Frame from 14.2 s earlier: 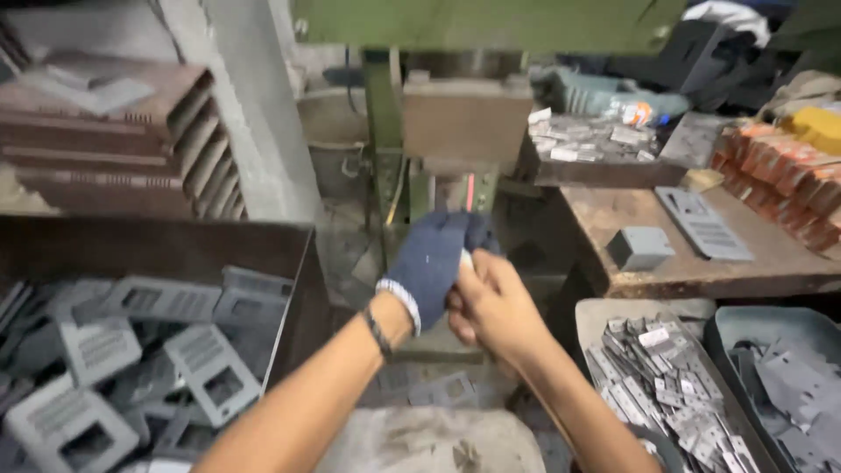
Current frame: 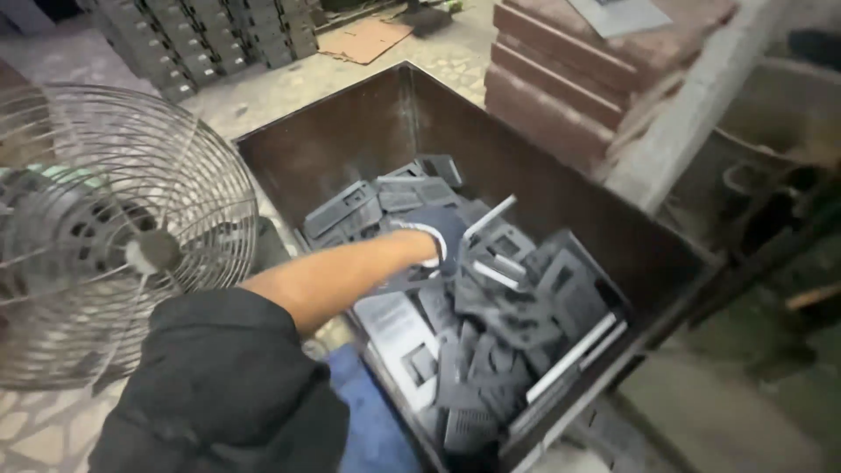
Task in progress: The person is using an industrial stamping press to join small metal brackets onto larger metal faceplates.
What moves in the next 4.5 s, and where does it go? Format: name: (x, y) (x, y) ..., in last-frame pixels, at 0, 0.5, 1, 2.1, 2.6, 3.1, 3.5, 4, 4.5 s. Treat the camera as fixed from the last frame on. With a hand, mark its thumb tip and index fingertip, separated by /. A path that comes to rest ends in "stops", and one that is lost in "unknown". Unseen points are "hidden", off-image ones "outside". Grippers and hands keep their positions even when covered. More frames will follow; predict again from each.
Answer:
gray slotted metal faceplate: (486, 219) (400, 357) (682, 343) outside outside outside outside outside outside
left hand: (445, 278)/(447, 256) (504, 385)/(484, 372) (566, 347)/(572, 308) outside outside outside outside outside outside

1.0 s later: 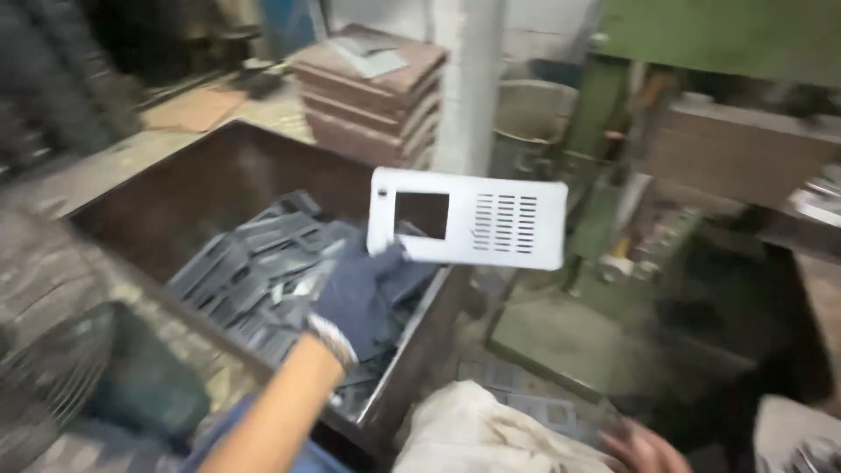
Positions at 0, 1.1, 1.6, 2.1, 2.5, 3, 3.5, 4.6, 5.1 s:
gray slotted metal faceplate: (467, 219) (544, 313) (596, 333) (596, 332) (605, 326) (601, 313) (602, 310) (608, 301) (608, 302)
small metal hinge bracket: hidden hidden (824, 470) (634, 382) (631, 381) (642, 356) (641, 362) (652, 353) (653, 353)
left hand: (399, 249)/(400, 225) (541, 350)/(555, 330) (598, 384)/(608, 359) (595, 393)/(605, 383) (595, 384)/(606, 370) (599, 357)/(602, 335) (584, 338)/(591, 327) (592, 336)/(600, 327) (589, 334)/(601, 333)
right hand: (644, 440)/(634, 425) outside (821, 470)/outside (656, 397)/(659, 383) (643, 405)/(646, 392) (691, 403)/(687, 395) (697, 407)/(687, 396) (716, 397)/(703, 385) (719, 394)/(703, 382)

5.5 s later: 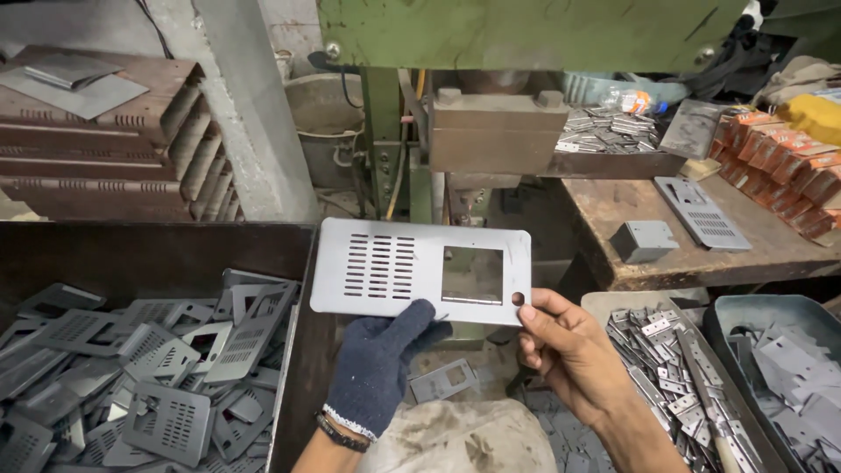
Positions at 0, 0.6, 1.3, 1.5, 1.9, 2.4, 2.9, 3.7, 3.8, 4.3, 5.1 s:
gray slotted metal faceplate: (422, 271) (421, 263) (411, 244) (415, 220) (420, 200) (421, 195) (416, 189) (418, 202) (419, 201) (417, 201) (434, 198)
small metal hinge bracket: (470, 300) (470, 290) (459, 263) (461, 235) (465, 213) (466, 207) (461, 201) (461, 210) (462, 210) hidden hidden
left hand: (415, 310)/(425, 302) (417, 302)/(424, 290) (409, 272)/(409, 259) (414, 238)/(413, 229) (419, 217)/(412, 211) (422, 216)/(413, 207) (417, 211)/(407, 198) (417, 221)/(414, 215) (418, 222)/(413, 215) (418, 220)/(413, 214) (403, 217)/(401, 216)
right hand: (527, 311)/(516, 305) (524, 298)/(514, 292) (514, 268)/(508, 271) (513, 238)/(508, 242) (515, 218)/(515, 219) (515, 207)/(513, 209) (510, 200)/(507, 205) (509, 212)/(507, 212) (510, 211)/(506, 210) (511, 210)/(514, 213) (532, 206)/(530, 211)

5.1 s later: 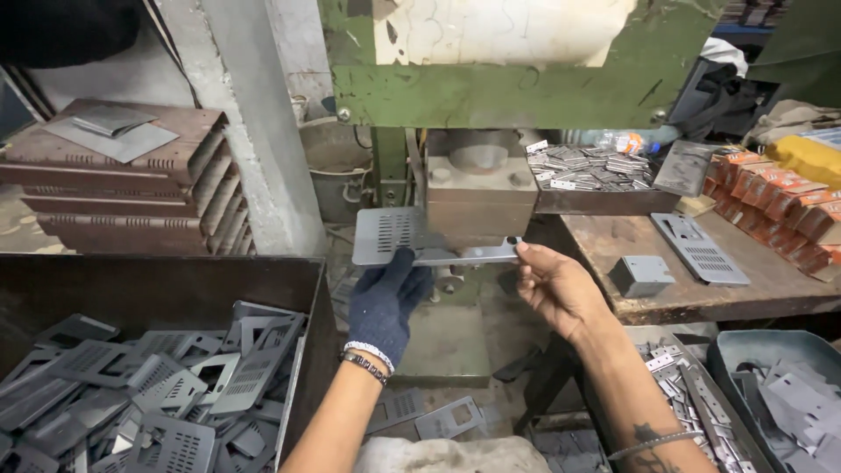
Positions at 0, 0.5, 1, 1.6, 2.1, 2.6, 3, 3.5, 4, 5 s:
gray slotted metal faceplate: (434, 239) (420, 237) (410, 239) (369, 288) (409, 300) (457, 313) (505, 327) (507, 336) (506, 349) (506, 346)
small metal hinge bracket: hidden (461, 244) (426, 282) (393, 316) (418, 326) (446, 339) (475, 352) (475, 355) (473, 366) (472, 364)
small square metal plate with holes: hidden hidden hidden hidden hidden (629, 247) (503, 358) (501, 365) (496, 379) (497, 378)
left hand: (404, 257)/(403, 256) (395, 253)/(393, 250) (387, 258)/(382, 250) (403, 306)/(409, 287) (384, 379)/(394, 359) unknown
right hand: (526, 246)/(524, 251) (511, 248)/(509, 252) (500, 254)/(497, 257) (655, 273)/(690, 266) (657, 272)/(702, 263) (626, 280)/(672, 258) (521, 396)/(541, 340) (550, 341)/(545, 332) (528, 362)/(525, 354) (529, 362)/(526, 348)

